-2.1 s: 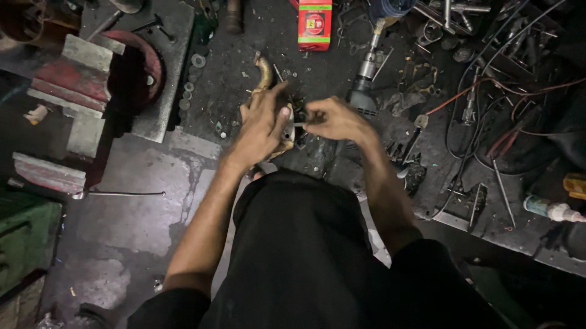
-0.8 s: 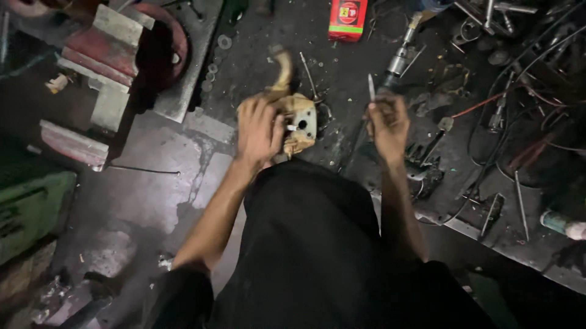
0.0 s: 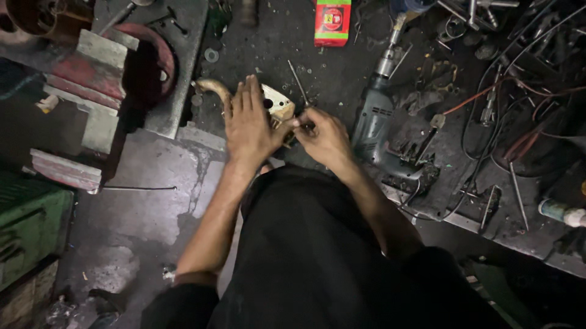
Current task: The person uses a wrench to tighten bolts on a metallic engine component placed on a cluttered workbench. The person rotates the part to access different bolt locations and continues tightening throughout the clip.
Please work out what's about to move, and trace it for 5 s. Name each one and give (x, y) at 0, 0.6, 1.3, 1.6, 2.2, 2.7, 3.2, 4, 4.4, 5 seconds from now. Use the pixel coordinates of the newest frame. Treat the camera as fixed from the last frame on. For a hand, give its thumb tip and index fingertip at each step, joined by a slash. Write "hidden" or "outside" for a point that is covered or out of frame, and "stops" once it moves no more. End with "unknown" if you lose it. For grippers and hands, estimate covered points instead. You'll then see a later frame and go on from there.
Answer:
thin-bladed scraper knife: (302, 126) (301, 126) (301, 122) (303, 118) (300, 120) (299, 121) (301, 117) (303, 109) stops
left hand: (297, 123)/(251, 77) (296, 118)/(258, 75) (295, 113)/(257, 72) (295, 114)/(260, 73) (293, 112)/(261, 72) (293, 116)/(259, 74) (295, 113)/(265, 78) (295, 105)/(260, 78) stops
right hand: (296, 128)/(302, 122) (293, 125)/(300, 120) (295, 122)/(302, 115) (296, 122)/(303, 115) (292, 118)/(298, 112) (294, 126)/(298, 117) (294, 119)/(300, 111) (299, 112)/(304, 104) stops

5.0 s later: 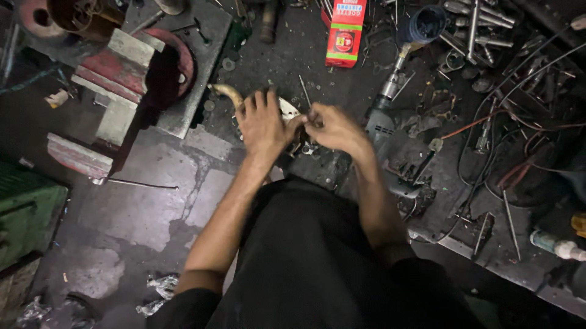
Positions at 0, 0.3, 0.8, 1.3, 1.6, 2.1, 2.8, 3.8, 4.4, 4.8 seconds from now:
thin-bladed scraper knife: (310, 120) (309, 118) (309, 120) (311, 119) (314, 125) (316, 123) (319, 127) (321, 128) (322, 128) (325, 134)
left hand: (304, 116)/(272, 87) (303, 117)/(276, 90) (302, 117)/(273, 87) (307, 118)/(278, 93) (308, 120)/(280, 95) (310, 119)/(280, 95) (314, 124)/(286, 97) (314, 126)/(296, 104) (313, 128)/(297, 109) (320, 133)/(301, 109)
right hand: (307, 125)/(312, 119) (306, 124)/(311, 117) (306, 125)/(309, 118) (309, 126)/(313, 122) (310, 129)/(313, 121) (311, 130)/(315, 122) (319, 135)/(321, 126) (317, 134)/(324, 131) (319, 135)/(326, 131) (321, 140)/(325, 135)

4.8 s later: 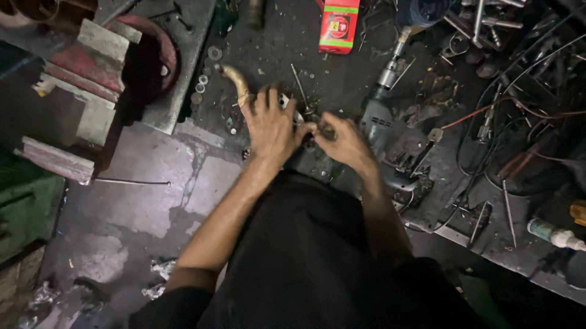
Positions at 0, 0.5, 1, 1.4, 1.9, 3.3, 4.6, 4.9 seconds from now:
thin-bladed scraper knife: (319, 129) (321, 135) (321, 139) (322, 137) (316, 140) (319, 139) (311, 124) (304, 115)
left hand: (313, 128)/(292, 102) (315, 130)/(295, 106) (312, 135)/(295, 105) (313, 132)/(295, 104) (309, 137)/(293, 99) (311, 133)/(295, 97) (289, 138)/(249, 90) (284, 139)/(258, 94)
right hand: (314, 135)/(319, 129) (316, 138)/(324, 134) (315, 141)/(320, 139) (315, 139)/(322, 136) (309, 141)/(317, 139) (310, 135)/(318, 134) (315, 128)/(315, 121) (298, 117)/(296, 107)

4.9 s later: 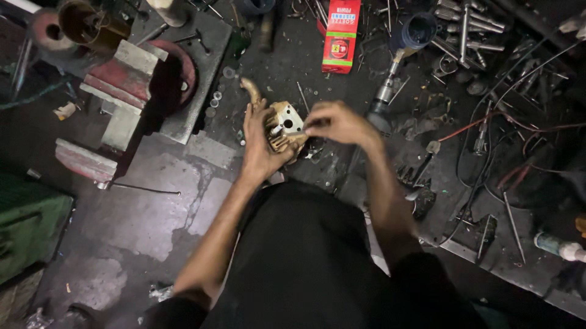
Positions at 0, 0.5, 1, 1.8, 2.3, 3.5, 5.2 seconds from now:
finned engine cylinder head with curved pipe: (284, 128) (286, 139) (287, 138) (286, 138) (287, 138) (262, 138) (282, 138)
thin-bladed scraper knife: (311, 126) (313, 126) (316, 127) (320, 147) (322, 142) (326, 116) (329, 99)
slim steel rod wrench: (304, 99) (304, 99) (304, 99) (304, 99) (304, 99) (304, 99) (368, 136)
left hand: (292, 149)/(270, 107) (289, 158)/(285, 114) (289, 157)/(285, 116) (289, 155)/(285, 114) (293, 153)/(277, 104) (273, 172)/(233, 152) (282, 160)/(271, 109)
right hand: (306, 128)/(304, 119) (312, 136)/(309, 128) (312, 134)/(310, 127) (325, 147)/(322, 140) (326, 147)/(323, 139) (329, 129)/(330, 119) (379, 126)/(363, 131)

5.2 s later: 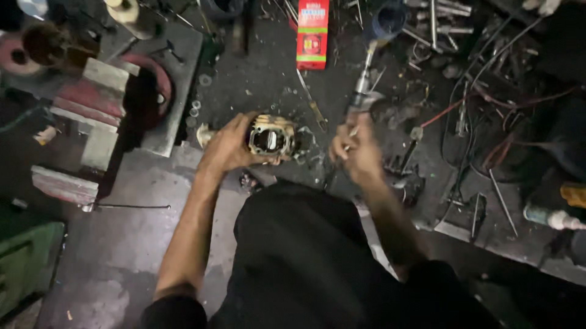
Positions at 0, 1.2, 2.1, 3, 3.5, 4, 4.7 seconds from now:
finned engine cylinder head with curved pipe: (269, 140) (293, 148) (294, 142) (292, 143) (293, 141) (294, 141) (293, 145)
slim steel rod wrench: (353, 131) (348, 147) (356, 137) (384, 168) (393, 184) (396, 190) (320, 140)
left hand: (271, 162)/(256, 112) (289, 182)/(275, 131) (300, 176)/(271, 133) stops
right hand: (363, 121)/(348, 127) (347, 157)/(348, 162) (348, 154)/(344, 150) (368, 168)/(362, 164) (366, 175)/(362, 171) (365, 166)/(358, 164) (327, 156)/(331, 159)

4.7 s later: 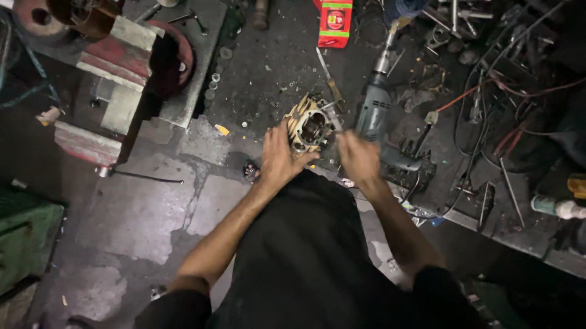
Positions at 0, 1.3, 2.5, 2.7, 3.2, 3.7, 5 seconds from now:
slim steel rod wrench: (335, 122) (326, 146) (406, 200) (336, 158) (331, 165) (349, 160) (338, 146)
right hand: (342, 138)/(345, 141) (334, 164)/(337, 161) (382, 178)/(386, 173) (347, 181)/(348, 177) (341, 180)/(344, 172) (378, 195)/(361, 178) (342, 162)/(347, 152)

